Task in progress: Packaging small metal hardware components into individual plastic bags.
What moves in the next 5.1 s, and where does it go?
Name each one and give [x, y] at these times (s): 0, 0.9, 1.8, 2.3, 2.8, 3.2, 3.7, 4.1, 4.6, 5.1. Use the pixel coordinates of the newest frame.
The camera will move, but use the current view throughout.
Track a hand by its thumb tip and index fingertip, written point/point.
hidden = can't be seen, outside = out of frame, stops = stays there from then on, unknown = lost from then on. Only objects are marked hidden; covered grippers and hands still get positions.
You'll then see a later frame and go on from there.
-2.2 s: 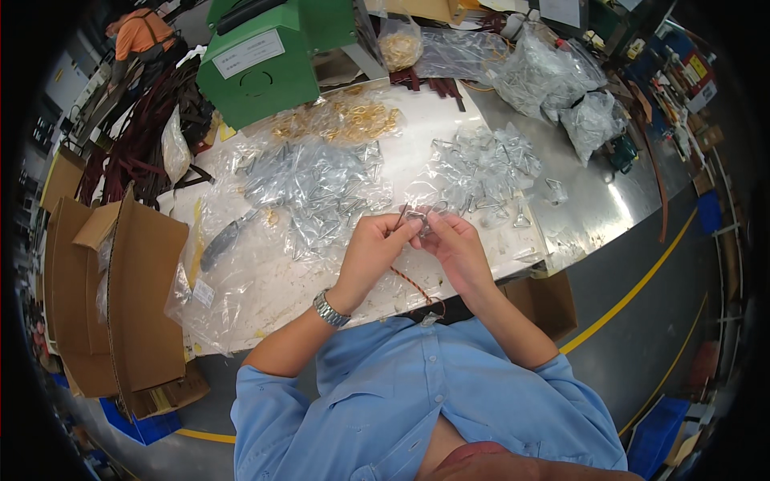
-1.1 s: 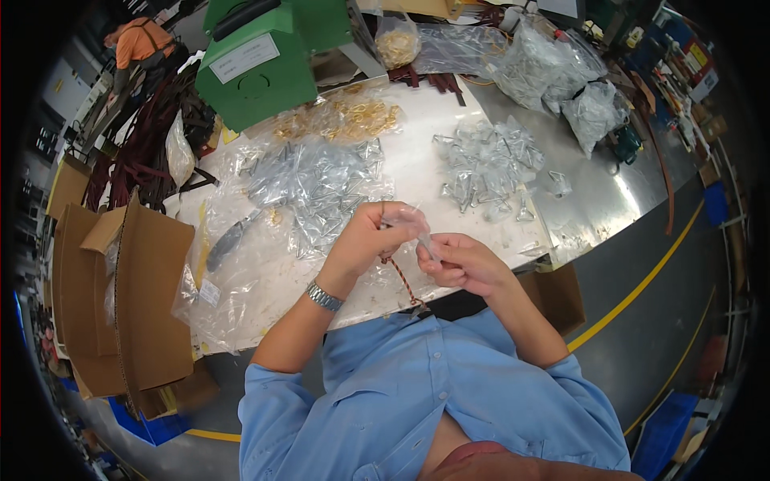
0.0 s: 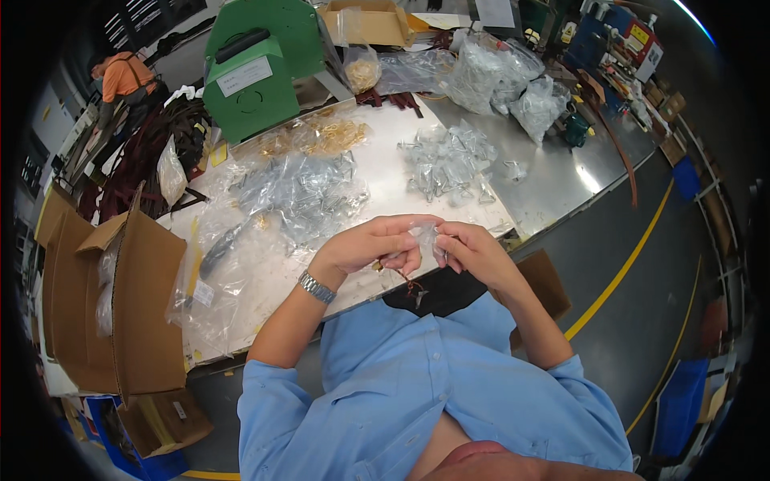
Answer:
thin metal pick with braided red cord: [397, 271] [367, 246] [329, 230] [328, 228] [328, 227] [352, 231] [367, 244] [369, 243] [383, 249] [367, 241]
small clear bag with metal ring: [425, 238] [426, 184] hidden hidden hidden hidden hidden hidden hidden hidden
small clear plastic bag: hidden hidden [349, 174] [347, 177] [347, 159] [365, 178] [388, 182] [388, 198] [404, 195] [405, 197]
silver triangular metal ring: hidden hidden hidden hidden [352, 161] [366, 178] [388, 187] [390, 200] [396, 223] [381, 201]
left hand: [412, 235]/[436, 220] [389, 208]/[404, 201] [328, 179]/[340, 180] [325, 179]/[338, 180] [328, 169]/[328, 159] [361, 188]/[365, 194] [384, 202]/[394, 206] [384, 207]/[389, 216] [397, 228]/[399, 232] [374, 201]/[383, 198]
right hand: [438, 240]/[443, 257] [433, 181]/[432, 183] [373, 184]/[371, 181] [370, 185]/[369, 181] [360, 150]/[360, 142] [374, 165]/[369, 170] [397, 161]/[391, 170] [402, 181]/[385, 188] [415, 179]/[396, 190] [418, 178]/[397, 189]

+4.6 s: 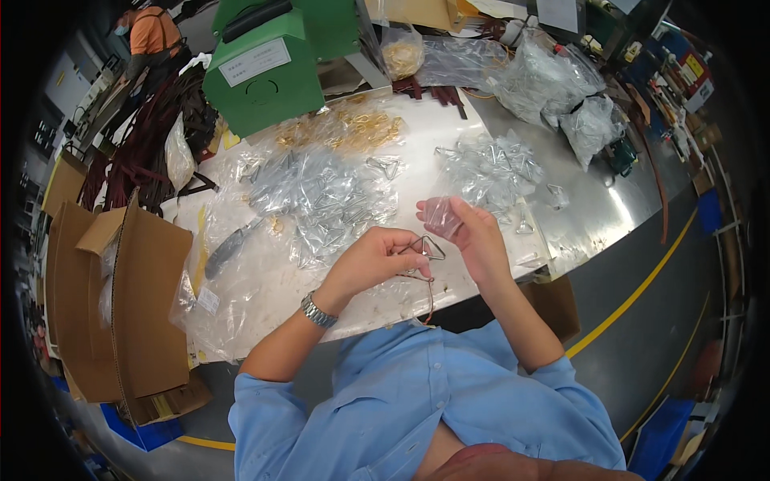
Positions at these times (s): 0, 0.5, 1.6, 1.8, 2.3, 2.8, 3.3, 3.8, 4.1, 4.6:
thin metal pick with braided red cord: [409, 275] [392, 265] [387, 266] [387, 267] [385, 267] [400, 272] [394, 233] [389, 233] [391, 268] [416, 293]
small clear plastic bag: [440, 216] [441, 218] [440, 225] [440, 225] [436, 225] [434, 233] [425, 250] [419, 250] [410, 254] [427, 260]
silver triangular metal ring: [427, 249] [413, 222] [410, 231] [408, 231] [408, 229] [425, 237] [416, 273] [426, 270] [433, 270] [447, 262]
left hand: [427, 256]/[429, 259] [406, 221]/[416, 218] [404, 223]/[401, 233] [402, 223]/[398, 234] [400, 221]/[398, 233] [414, 234]/[416, 246] [416, 248]/[424, 244] [422, 250]/[423, 247] [383, 228]/[398, 222] [412, 268]/[430, 246]
right hand: [455, 201]/[431, 207] [460, 200]/[432, 205] [462, 206]/[432, 213] [460, 207]/[430, 214] [458, 210]/[430, 213] [437, 228]/[420, 216] [422, 265]/[401, 237] [436, 252]/[413, 272] [438, 263]/[432, 286] [451, 258]/[446, 278]

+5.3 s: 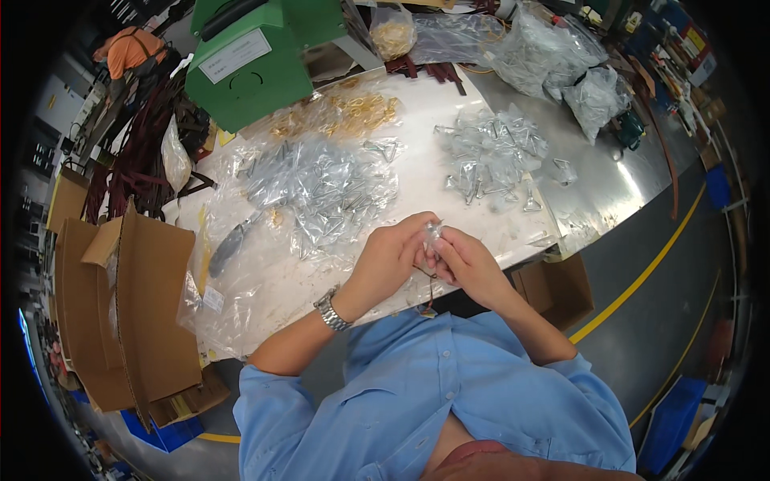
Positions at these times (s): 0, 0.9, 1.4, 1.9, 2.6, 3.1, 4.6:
thin metal pick with braided red cord: [421, 271] [380, 246] [379, 245] [367, 238] [372, 243] [393, 253] [394, 260]
small clear bag with metal ring: hidden [377, 153] [367, 151] [374, 148] [398, 183] [418, 187] [414, 201]
left hand: [424, 239]/[438, 222] [389, 195]/[400, 195] [389, 192]/[401, 194] [371, 181]/[384, 182] [386, 197]/[389, 189] [408, 206]/[418, 207] [405, 205]/[406, 211]
right hand: [436, 243]/[428, 257] [398, 162]/[393, 155] [387, 165]/[386, 159] [391, 162]/[389, 156] [411, 179]/[418, 179] [422, 168]/[413, 164] [422, 199]/[405, 188]

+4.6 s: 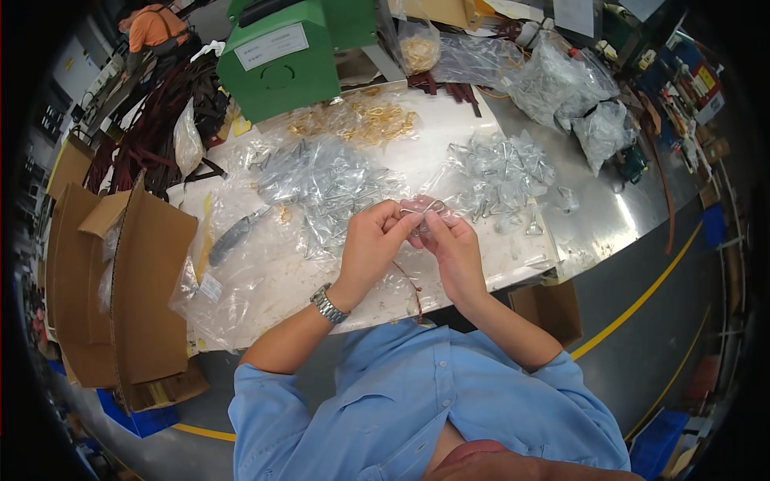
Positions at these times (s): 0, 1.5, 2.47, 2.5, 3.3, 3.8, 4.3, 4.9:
thin metal pick with braided red cord: [399, 268] [376, 250] [389, 259] [379, 253] [359, 250] [370, 258] [373, 251] [376, 254]
small clear bag with metal ring: [425, 213] [430, 229] [487, 192] [498, 180] hidden hidden hidden hidden
small clear plastic bag: hidden hidden hidden hidden [394, 190] [412, 207] [414, 201] [436, 226]
silver triangular metal ring: hidden hidden hidden hidden hidden [418, 206] [415, 200] [437, 222]
left hand: [415, 216]/[416, 222] [396, 214]/[406, 198] [411, 217]/[427, 205] [402, 207]/[416, 196] [370, 184]/[380, 180] [398, 226]/[403, 193] [389, 194]/[395, 191] [395, 205]/[395, 204]
right hand: [433, 212]/[417, 200] [449, 238]/[444, 260] [471, 210]/[469, 193] [486, 194]/[484, 175] [420, 211]/[415, 201] [433, 198]/[422, 189] [433, 194]/[423, 185] [431, 217]/[419, 225]

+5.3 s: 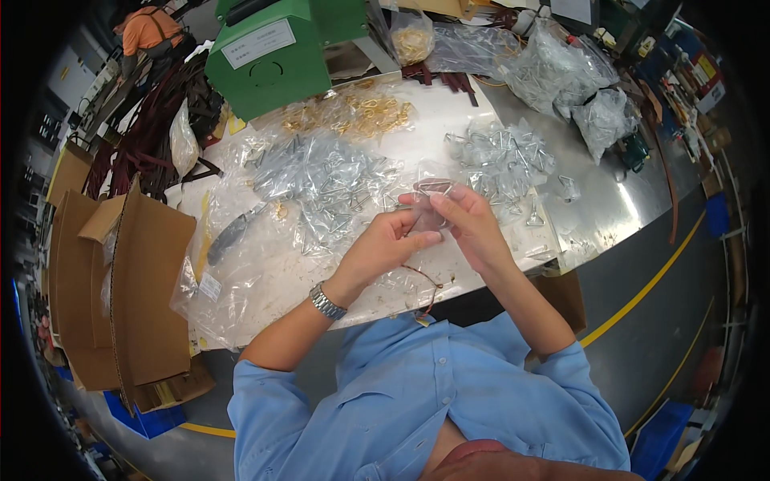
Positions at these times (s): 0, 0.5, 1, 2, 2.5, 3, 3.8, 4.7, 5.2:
thin metal pick with braided red cord: [407, 267] [408, 266] [404, 264] [388, 260] [392, 258] [396, 263] [407, 264] stops
small clear plastic bag: [432, 200] [432, 205] [450, 197] [446, 205] [444, 206] [437, 210] [430, 214] [414, 232] [434, 238]
silver triangular metal ring: [433, 189] [434, 199] [426, 214] [420, 207] [423, 211] [426, 211] [429, 226] [419, 252] [448, 263]
left hand: [439, 235]/[443, 231] [430, 223]/[437, 230] [427, 229]/[432, 229] [405, 205]/[399, 205] [408, 210]/[401, 220] [413, 213]/[406, 228] [423, 223]/[419, 239] [420, 225]/[417, 224] [410, 233]/[428, 221]
right hand: [438, 197]/[419, 192] [455, 184]/[425, 183] [471, 181]/[441, 181] [470, 190]/[438, 188] [465, 196]/[435, 189] [457, 196]/[430, 193] [442, 209]/[424, 193] [420, 251]/[414, 248] [451, 255]/[443, 268]

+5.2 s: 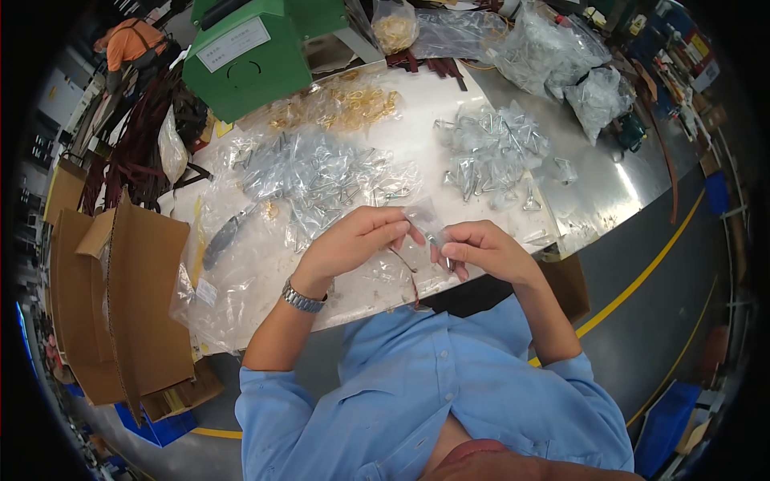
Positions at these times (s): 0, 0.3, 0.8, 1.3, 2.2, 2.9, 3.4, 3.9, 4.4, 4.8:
thin metal pick with braided red cord: [399, 256] [419, 277] [392, 254] [353, 238] [378, 262] [400, 257] [386, 246] [382, 246] [391, 253] [360, 240]
small clear plastic bag: [426, 228] [429, 243] [451, 192] hidden hidden hidden hidden hidden hidden hidden
small clear plastic bag: [395, 191] [395, 191] [390, 193] [387, 194] [402, 234] [413, 194] [432, 184] [426, 189] [426, 197] [431, 193]
silver triangular metal ring: [395, 192] [395, 192] [388, 195] [383, 197] [400, 219] [412, 195] [402, 194] [395, 190] [414, 207] [422, 213]
left hand: [401, 225]/[418, 212] [415, 249]/[440, 229] [406, 213]/[420, 198] [359, 173]/[372, 173] [396, 206]/[392, 214] [417, 210]/[429, 212] [403, 201]/[413, 204] [393, 193]/[401, 185] [408, 209]/[402, 232] [384, 194]/[393, 194]
right hand: [444, 245]/[437, 259] [438, 246]/[435, 261] [454, 199]/[451, 199] [410, 203]/[400, 189] [407, 227]/[403, 237] [433, 172]/[406, 179] [457, 165]/[429, 172] [451, 177]/[424, 183] [432, 194]/[415, 185] [431, 201]/[425, 172]

